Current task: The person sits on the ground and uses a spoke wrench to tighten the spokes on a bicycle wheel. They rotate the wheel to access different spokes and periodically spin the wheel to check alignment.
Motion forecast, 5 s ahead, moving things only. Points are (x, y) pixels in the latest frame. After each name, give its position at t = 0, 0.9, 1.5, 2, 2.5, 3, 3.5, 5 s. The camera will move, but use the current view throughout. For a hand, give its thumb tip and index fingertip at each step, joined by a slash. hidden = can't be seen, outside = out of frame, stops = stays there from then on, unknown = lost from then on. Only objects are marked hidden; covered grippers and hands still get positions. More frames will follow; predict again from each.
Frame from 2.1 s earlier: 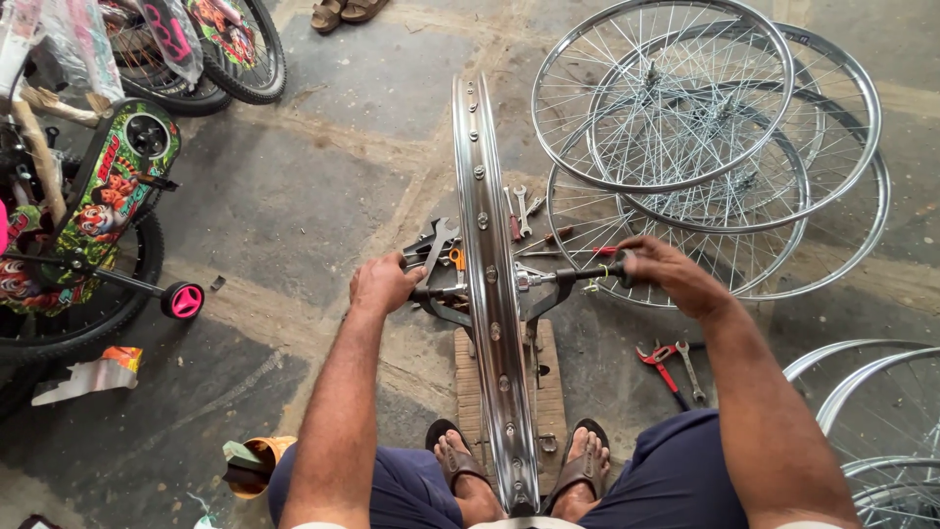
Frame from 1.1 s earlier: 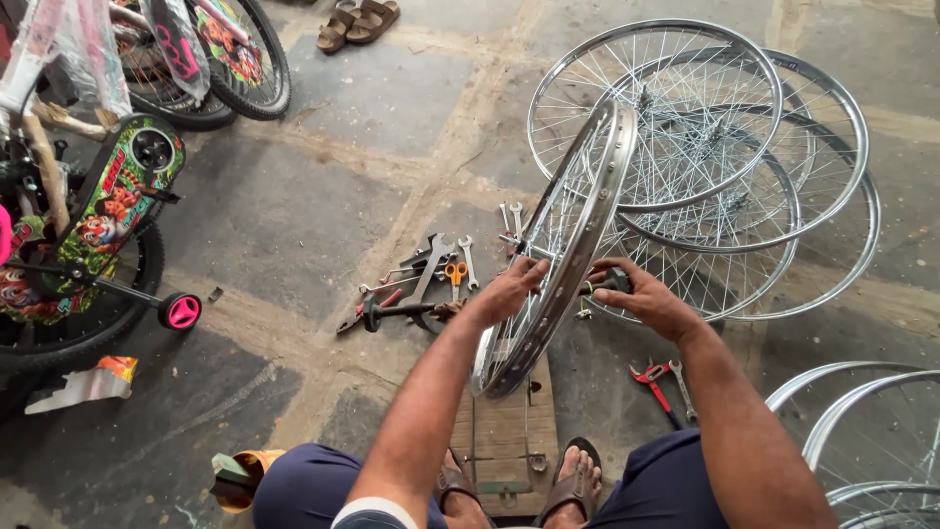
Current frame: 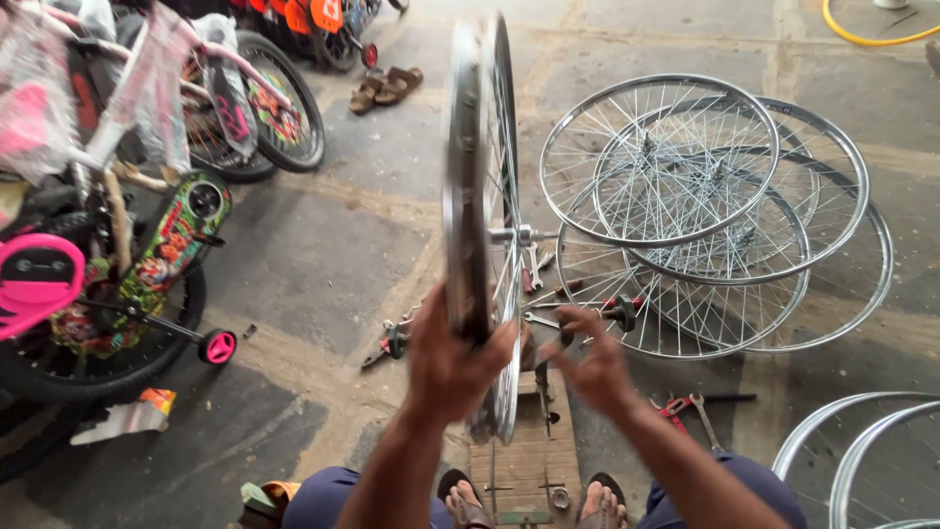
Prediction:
chrome spoked bicycle wheel: (488, 232) (567, 96) (764, 79) (704, 131) (704, 151) (704, 190) stops
chrome spoked bicycle wheel: (899, 482) (899, 482) (899, 482) (899, 482) (899, 482) (899, 482) outside hidden
metal truing stand with screw knobs and wooden base: (521, 400) (521, 400) (505, 372) (498, 379) (500, 386) (510, 393) (513, 384) (513, 384)
left hand: (506, 330)/(487, 299) (463, 478)/(422, 394) (431, 335)/(409, 303) (435, 352)/(402, 327) (439, 350)/(405, 328) (438, 348)/(400, 335) (416, 342)/(390, 300) (497, 435)/(488, 401)
right hand: (543, 349)/(559, 308) (592, 339)/(635, 305) (713, 257)/(765, 238) (690, 230)/(739, 217) (693, 255)/(730, 235) (779, 447)/(808, 435) outside unknown

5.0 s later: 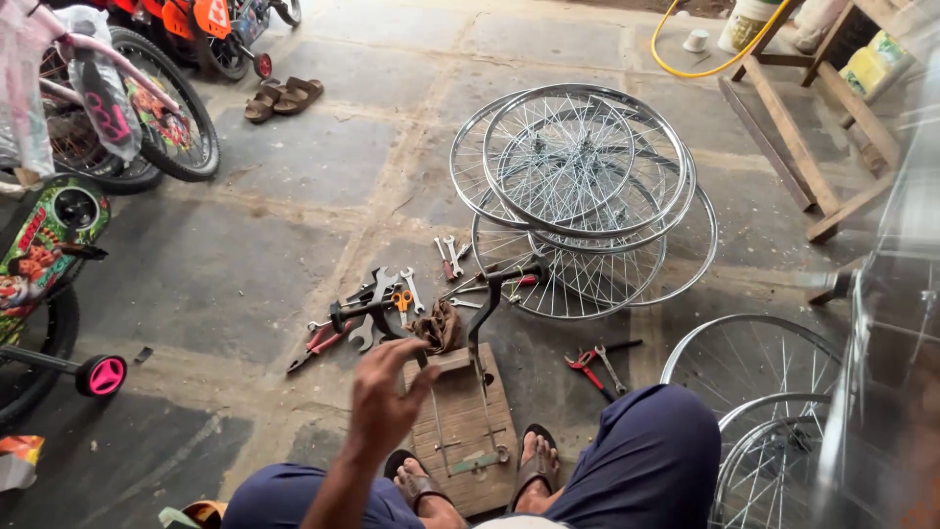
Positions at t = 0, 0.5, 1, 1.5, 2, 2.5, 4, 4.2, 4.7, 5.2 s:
chrome spoked bicycle wheel: hidden (674, 249) (594, 267) (553, 278) (517, 289) (511, 300) (491, 300) (497, 301) (467, 308) (432, 317)
left hand: (433, 371)/(421, 346) (493, 371)/(490, 354) (459, 395)/(469, 391) (434, 408)/(468, 419) (439, 423)/(480, 437) (466, 431)/(488, 467) (421, 320)/(419, 312) (431, 318)/(424, 304) (449, 313)/(443, 284) (435, 301)/(436, 281)

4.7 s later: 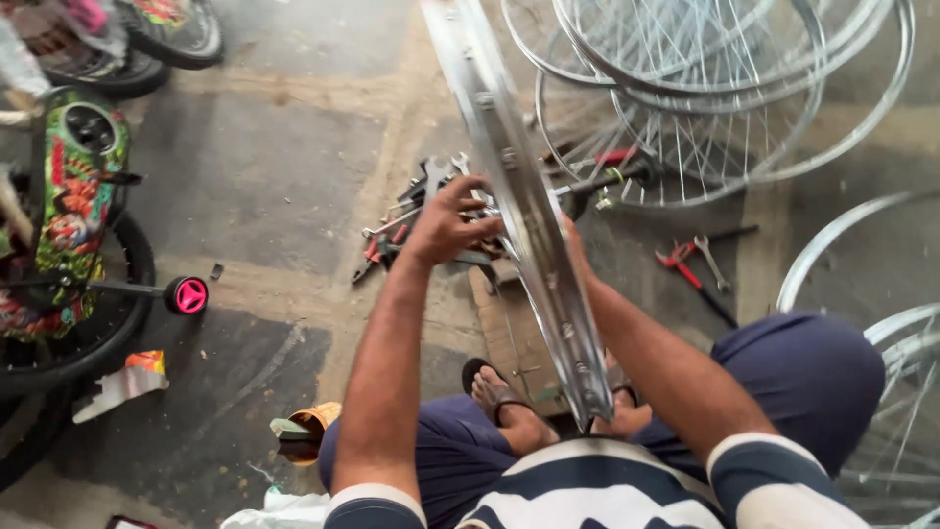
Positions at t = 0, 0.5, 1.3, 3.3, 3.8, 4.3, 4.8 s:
chrome spoked bicycle wheel: (521, 206) (491, 211) (495, 249) (516, 211) (511, 189) (515, 202) (507, 194)
left hand: (504, 228)/(495, 187) (487, 215)/(486, 185) (474, 231)/(469, 214) (455, 172)/(460, 156) (462, 186)/(472, 167) (503, 229)/(489, 186) (492, 219)/(485, 189)
right hand: (534, 227)/(532, 223) (516, 238)/(529, 222) (574, 325)/(579, 319) (508, 230)/(510, 228) (504, 224)/(506, 213) (518, 224)/(512, 227) (558, 213)/(559, 201)

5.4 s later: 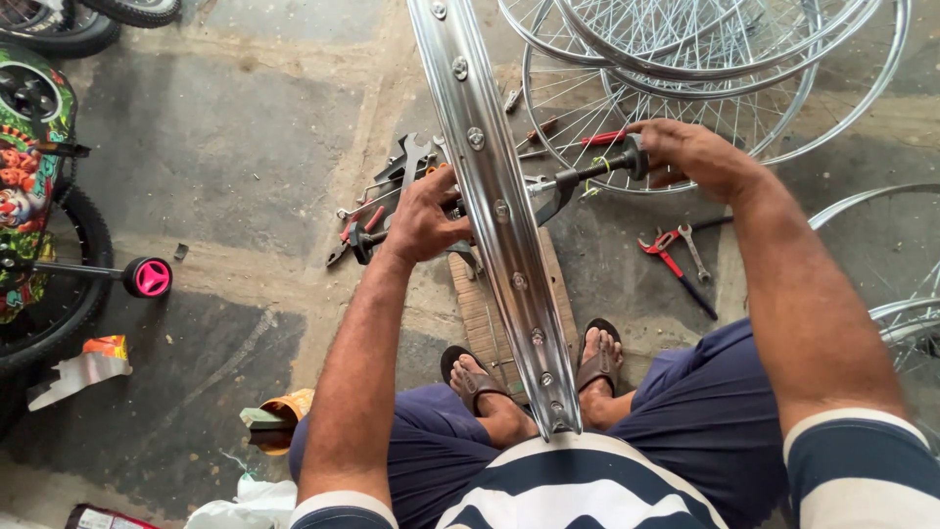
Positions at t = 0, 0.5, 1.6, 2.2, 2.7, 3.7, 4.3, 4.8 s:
chrome spoked bicycle wheel: (496, 203) (504, 203) (492, 182) stops
metal truing stand with screw knobs and wooden base: (496, 264) (499, 261) (485, 254) (489, 255) stops
left hand: (491, 216)/(482, 172) (487, 215)/(474, 177) (397, 188)/(373, 198) (394, 190)/(372, 197) (391, 187)/(369, 190) (392, 187)/(373, 192) (397, 183)/(377, 188) (398, 184)/(381, 190)
right hand: (646, 155)/(633, 137) (649, 134)/(646, 140) (570, 157)/(594, 121) (559, 150)/(583, 148) (563, 148)/(587, 134) (566, 144)/(589, 117) (601, 136)/(603, 128) (613, 133)/(613, 123)

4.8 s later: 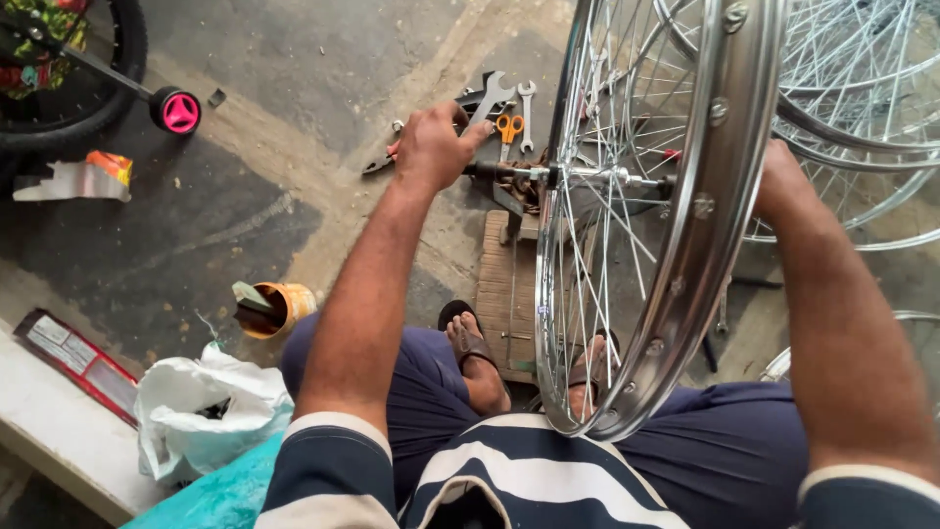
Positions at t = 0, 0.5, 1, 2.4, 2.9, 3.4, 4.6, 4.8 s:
right hand: (721, 165)/(725, 156) (727, 155)/(735, 151) (728, 155)/(738, 146) (704, 154)/(717, 153) (696, 167)/(708, 164) (692, 160)/(710, 159) (710, 151)/(723, 154) (706, 143)/(719, 143)

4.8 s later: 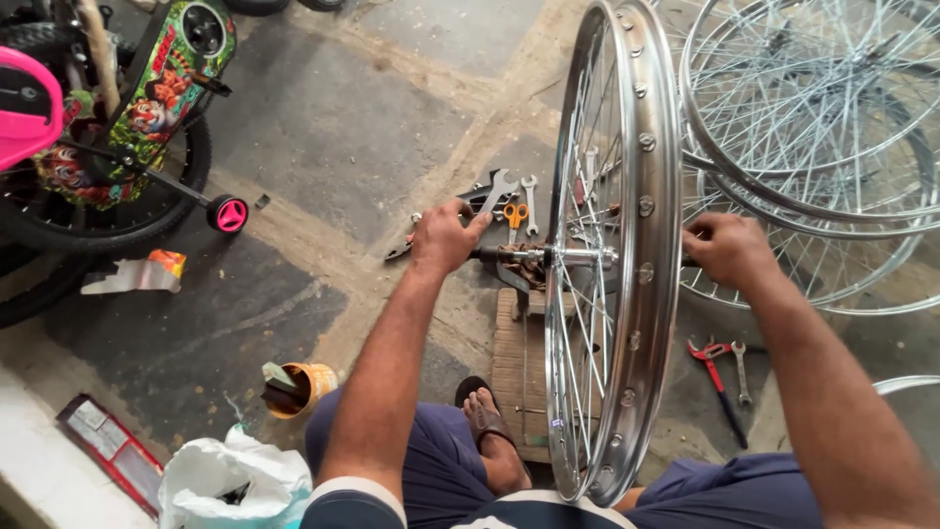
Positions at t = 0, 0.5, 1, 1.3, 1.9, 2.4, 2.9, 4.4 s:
chrome spoked bicycle wheel: (609, 256) (609, 256) (609, 256) (609, 256) (609, 256) (609, 256) (596, 263) (592, 266)
left hand: (487, 215)/(469, 216) (487, 216)/(469, 217) (486, 216)/(468, 218) (485, 217)/(467, 216) (483, 216)/(466, 215) (487, 215)/(471, 213) (531, 255)/(525, 246) (534, 262)/(532, 241)
right hand: (679, 228)/(691, 227) (686, 231)/(695, 229) (683, 233)/(695, 232) (679, 232)/(697, 230) (684, 234)/(692, 228) (671, 235)/(674, 230) (630, 263)/(624, 253) (604, 271)/(609, 239)

